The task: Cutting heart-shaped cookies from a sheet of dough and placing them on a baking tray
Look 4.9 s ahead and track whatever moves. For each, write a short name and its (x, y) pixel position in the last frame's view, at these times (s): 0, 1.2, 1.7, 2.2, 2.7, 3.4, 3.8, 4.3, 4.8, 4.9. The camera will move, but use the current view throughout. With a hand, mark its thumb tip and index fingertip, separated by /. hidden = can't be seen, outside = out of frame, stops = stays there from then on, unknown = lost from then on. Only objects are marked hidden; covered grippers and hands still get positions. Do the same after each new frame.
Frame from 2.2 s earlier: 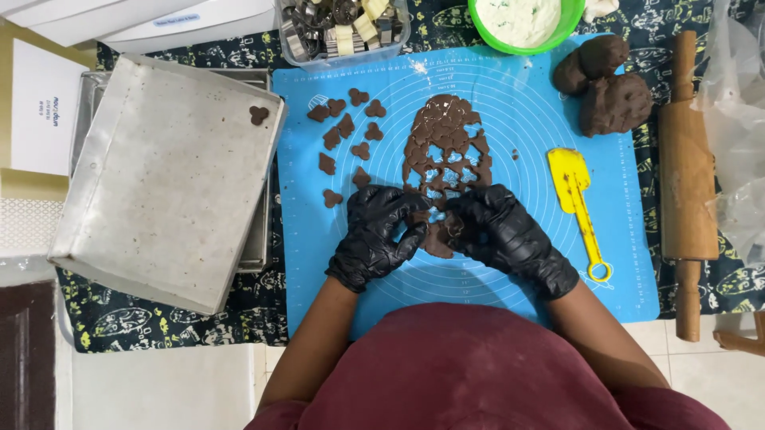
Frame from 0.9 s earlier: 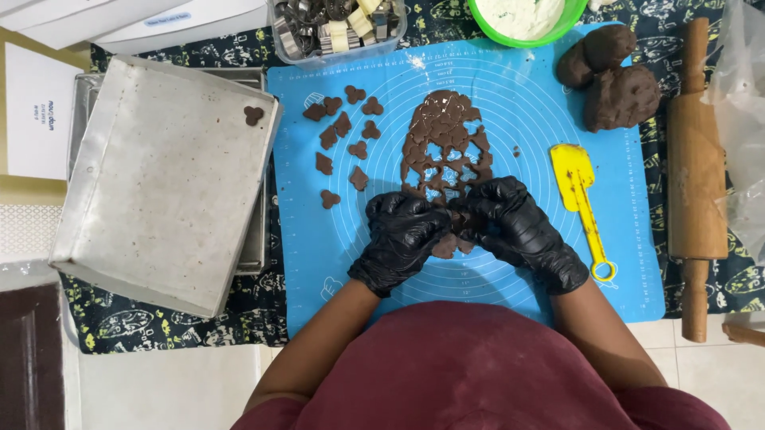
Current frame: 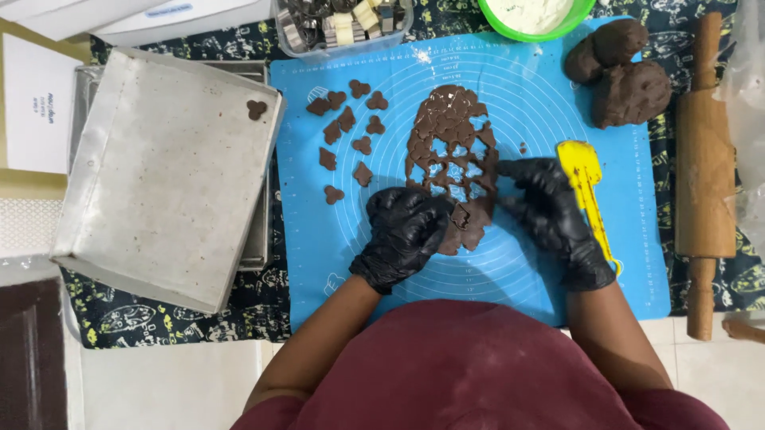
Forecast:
diamond-shaped metal cookie cutter: (460, 217) (478, 207) (485, 207) (443, 233) (441, 236) hidden hidden hidden (440, 236) (440, 236)
clover-shaped metal cookie cutter: hidden hidden hidden hidden hidden hidden hidden (395, 209) (485, 197) (479, 209)
left hand: (447, 224)/(451, 208) (452, 220)/(447, 192) (430, 232)/(435, 202) (416, 206)/(417, 198) (437, 239)/(437, 204) (437, 239)/(437, 226) (435, 244)/(439, 219) (349, 182)/(347, 172) (374, 183)/(368, 177) (376, 186)/(375, 177)
right hand: (500, 208)/(500, 177) (475, 205)/(478, 203) (481, 206)/(482, 197) (440, 235)/(449, 203) (446, 230)/(451, 197) (443, 236)/(439, 207) (437, 233)/(431, 208) (417, 221)/(411, 199) (499, 184)/(488, 169) (507, 202)/(495, 192)

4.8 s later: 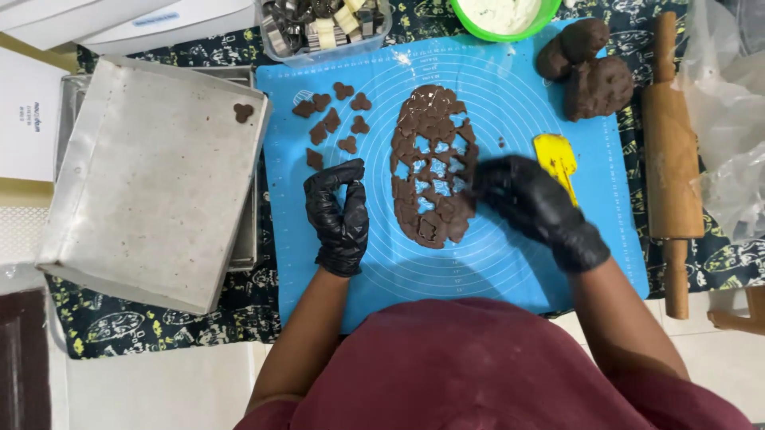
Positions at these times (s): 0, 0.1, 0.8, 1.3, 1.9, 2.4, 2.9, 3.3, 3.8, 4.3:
clover-shaped metal cookie cutter: (469, 191) (464, 202) (463, 201) (459, 201) (458, 206) (460, 205) (475, 195) (463, 228) (469, 211) (456, 222)
left hand: (360, 177)/(354, 171) (362, 180)/(360, 171) (371, 182)/(352, 169) (367, 179)/(363, 171) (370, 182)/(365, 174) (367, 184)/(363, 178) (374, 184)/(372, 176) (431, 227)/(427, 192) (434, 238)/(424, 185) (441, 245)/(427, 184)
right hand: (481, 177)/(470, 164) (489, 195)/(478, 186) (463, 216)/(466, 196) (458, 202)/(469, 204) (464, 197)/(473, 192) (464, 196)/(471, 182) (479, 199)/(483, 188) (458, 233)/(464, 205) (475, 219)/(472, 207) (450, 242)/(457, 215)

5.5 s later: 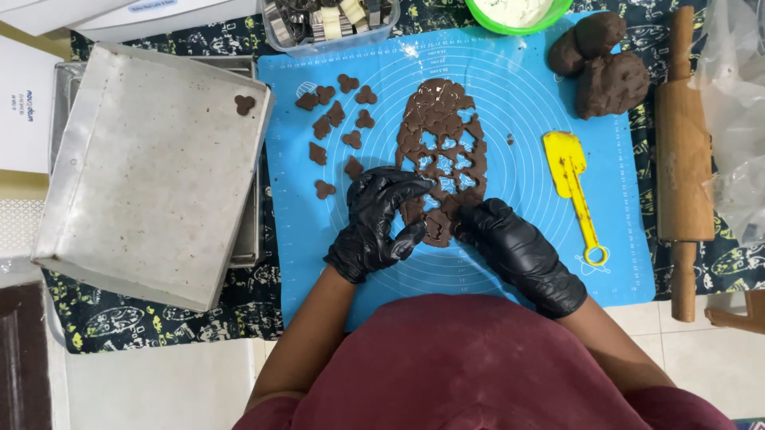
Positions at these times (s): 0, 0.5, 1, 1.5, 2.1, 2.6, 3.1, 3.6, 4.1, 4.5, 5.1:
diamond-shaped metal cookie cutter: (433, 228) (433, 228) (433, 228) (433, 228) (431, 227) (459, 210) (435, 203) (430, 198) (434, 197) (508, 124) (529, 116)
clover-shaped metal cookie cutter: (459, 227) (460, 226) (460, 228) (514, 179) stops
diamond-shaped chocolate cookie: hidden hidden hidden hidden hidden hidden hidden hidden hidden (408, 189) (209, 96)
left hand: (435, 224)/(425, 179) (434, 236)/(438, 192) (433, 239)/(440, 208) (432, 242)/(436, 206) (419, 207)/(421, 194) (415, 198)/(416, 190) (434, 204)/(430, 183) (428, 220)/(434, 182) (432, 226)/(439, 183) (400, 189)/(407, 174) (206, 104)/(208, 92)
right hand: (468, 224)/(476, 214) (464, 233)/(473, 217) (460, 238)/(468, 217) (504, 196)/(518, 162) (439, 229)/(433, 197) (466, 210)/(464, 200) (444, 225)/(449, 206) (445, 215)/(451, 190) (461, 204)/(467, 190) (516, 133)/(515, 123) (530, 115)/(545, 132)

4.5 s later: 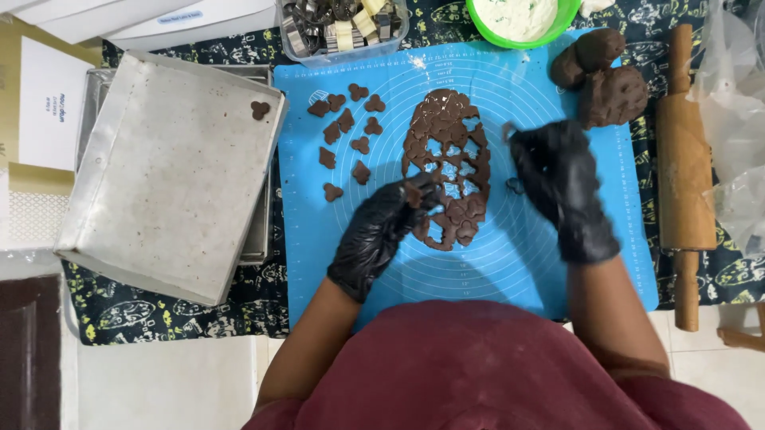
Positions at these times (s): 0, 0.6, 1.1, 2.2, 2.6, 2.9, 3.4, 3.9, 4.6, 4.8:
diamond-shaped metal cookie cutter: (509, 133) (530, 126) (531, 128) (533, 128) (531, 129) (530, 128) (532, 128) (531, 126) (529, 135) (531, 126)
diamond-shaped chocolate cookie: (412, 193) (227, 102) (233, 99) hidden hidden hidden (241, 101) (246, 100) stops
left hand: (405, 193)/(412, 179) (224, 110)/(226, 99) (231, 96)/(226, 80) (263, 122)/(259, 101) (265, 120)/(262, 105) (266, 122)/(264, 107) (244, 101)/(227, 78) (246, 101)/(245, 93) (253, 112)/(236, 90) (345, 138)/(338, 126)
right hand: (517, 142)/(517, 133) (531, 126)/(546, 143) (543, 130)/(551, 131) (540, 130)/(549, 131) (542, 130)/(548, 131) (537, 131)/(546, 133) (531, 126)/(541, 139) (531, 126)/(543, 135) (543, 133)/(550, 143) (547, 131)/(553, 127)

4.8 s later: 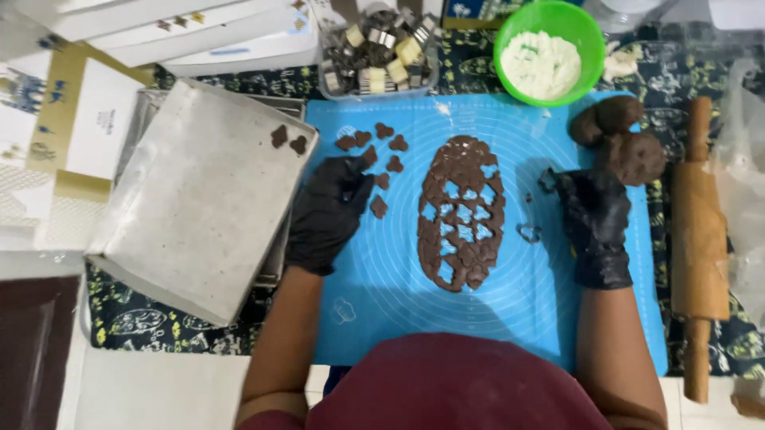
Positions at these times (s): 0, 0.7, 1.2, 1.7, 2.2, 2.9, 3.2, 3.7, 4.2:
clover-shaped chocolate cookie: (362, 139) (362, 139) (362, 139) hidden hidden (258, 125) (264, 132) (259, 129) (258, 129)
left hand: (369, 179)/(363, 168) (358, 168)/(353, 149) (358, 154)/(348, 134) (370, 143)/(360, 124) (377, 136)/(378, 126) (258, 126)/(246, 115) (263, 129)/(254, 121) (239, 120)/(236, 107) (258, 134)/(245, 108)
right hand: (562, 186)/(568, 182) (537, 202)/(547, 179) (527, 205)/(545, 185) (532, 205)/(541, 196) (528, 206)/(545, 185) (527, 198)/(534, 189) (530, 193)/(537, 183) (523, 207)/(533, 184) (524, 207)/(535, 188)

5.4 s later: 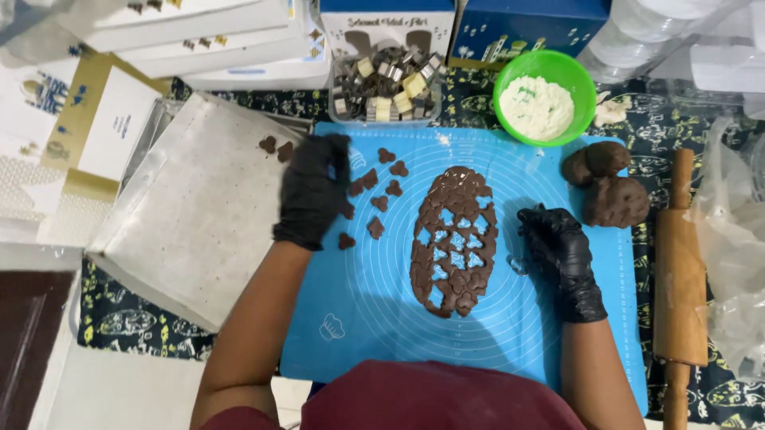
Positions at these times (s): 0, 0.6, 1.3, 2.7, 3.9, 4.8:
diamond-shaped chocolate cookie: hidden (237, 141) (250, 129) (249, 137) stops
left hand: (332, 155)/(321, 142) (243, 139)/(233, 126) (252, 127)/(239, 126) (331, 198)/(326, 175) (384, 164)/(381, 139) (395, 155)/(392, 140)

